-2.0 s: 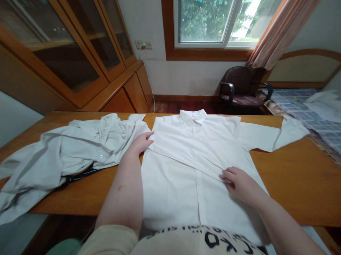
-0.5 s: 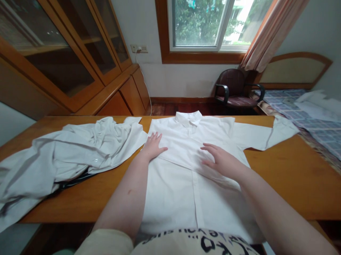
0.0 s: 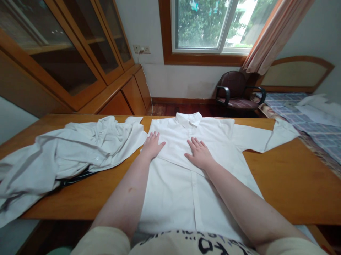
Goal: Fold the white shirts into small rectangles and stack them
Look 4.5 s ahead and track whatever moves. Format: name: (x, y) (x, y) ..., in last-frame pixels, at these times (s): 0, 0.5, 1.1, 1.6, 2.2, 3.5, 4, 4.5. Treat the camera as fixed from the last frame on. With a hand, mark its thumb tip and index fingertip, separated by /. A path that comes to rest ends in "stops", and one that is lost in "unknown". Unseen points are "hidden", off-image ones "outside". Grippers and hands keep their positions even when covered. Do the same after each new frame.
left hand: (165, 143)/(158, 134) (173, 135)/(167, 127) (163, 126)/(153, 119) (163, 145)/(157, 135) (155, 144)/(148, 134) stops

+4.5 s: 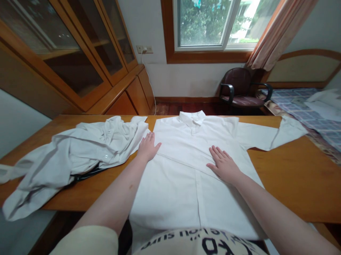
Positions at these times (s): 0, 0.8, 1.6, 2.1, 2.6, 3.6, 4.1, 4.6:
right hand: (208, 163)/(210, 148) (255, 141)/(266, 144) (234, 146)/(232, 145) (251, 139)/(257, 139) (254, 137)/(263, 131) (221, 148)/(218, 145) (225, 148)/(221, 146) (223, 147)/(221, 146)

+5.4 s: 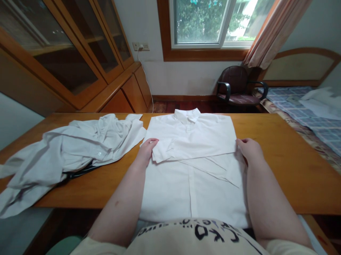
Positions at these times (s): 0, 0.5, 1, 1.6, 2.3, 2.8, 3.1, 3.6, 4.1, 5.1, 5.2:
left hand: (158, 143)/(158, 141) (151, 141)/(151, 138) (145, 141)/(146, 138) (150, 146)/(148, 146) (146, 154)/(144, 154) (162, 153)/(159, 145) (170, 162)/(167, 147) stops
right hand: (237, 140)/(239, 142) (233, 149)/(234, 142) (232, 139)/(233, 142) (233, 137)/(234, 142) (233, 138)/(233, 142) (228, 136)/(231, 132) (215, 141)/(218, 134) (222, 123)/(225, 127) (223, 119)/(224, 118) (226, 132)/(232, 132) (228, 135)/(232, 135)

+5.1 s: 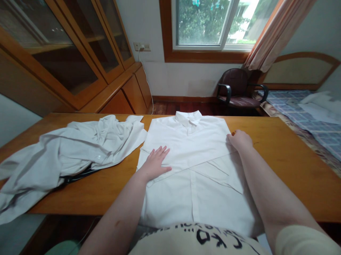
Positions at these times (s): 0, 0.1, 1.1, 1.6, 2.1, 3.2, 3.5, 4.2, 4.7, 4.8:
left hand: (170, 168)/(170, 150) (170, 167)/(170, 150) (162, 153)/(163, 150) stops
right hand: (228, 135)/(234, 135) (230, 138)/(234, 138) (227, 127)/(228, 130) unknown

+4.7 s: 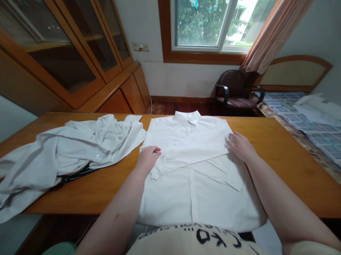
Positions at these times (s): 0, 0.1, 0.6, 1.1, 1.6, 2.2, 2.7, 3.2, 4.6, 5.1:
left hand: (159, 152)/(160, 151) (159, 152)/(160, 151) (159, 152)/(160, 151) (159, 152)/(159, 151) (159, 151)/(160, 151) (159, 151)/(159, 151) (160, 151)/(160, 151) (157, 154)/(154, 157) (155, 151)/(153, 153) (154, 150)/(151, 152)
right hand: (228, 140)/(229, 134) (218, 139)/(220, 132) (217, 128)/(223, 122) (207, 128)/(212, 122) (218, 124)/(224, 117) (203, 145)/(205, 136) (237, 138)/(236, 136) (237, 147)/(236, 144) (235, 149)/(235, 145) (240, 148)/(238, 147)

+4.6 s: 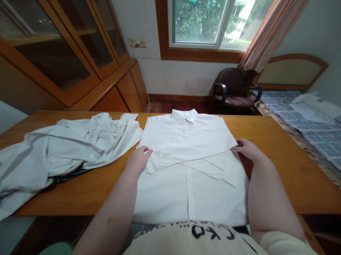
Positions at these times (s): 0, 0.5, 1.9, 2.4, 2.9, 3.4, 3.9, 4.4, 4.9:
right hand: (232, 148)/(232, 144) (237, 146)/(235, 146) (234, 137)/(234, 143) (232, 137)/(232, 143) (231, 138)/(232, 143) (239, 135)/(236, 143) (232, 138)/(232, 142) (239, 135)/(237, 138) (233, 137)/(234, 137)

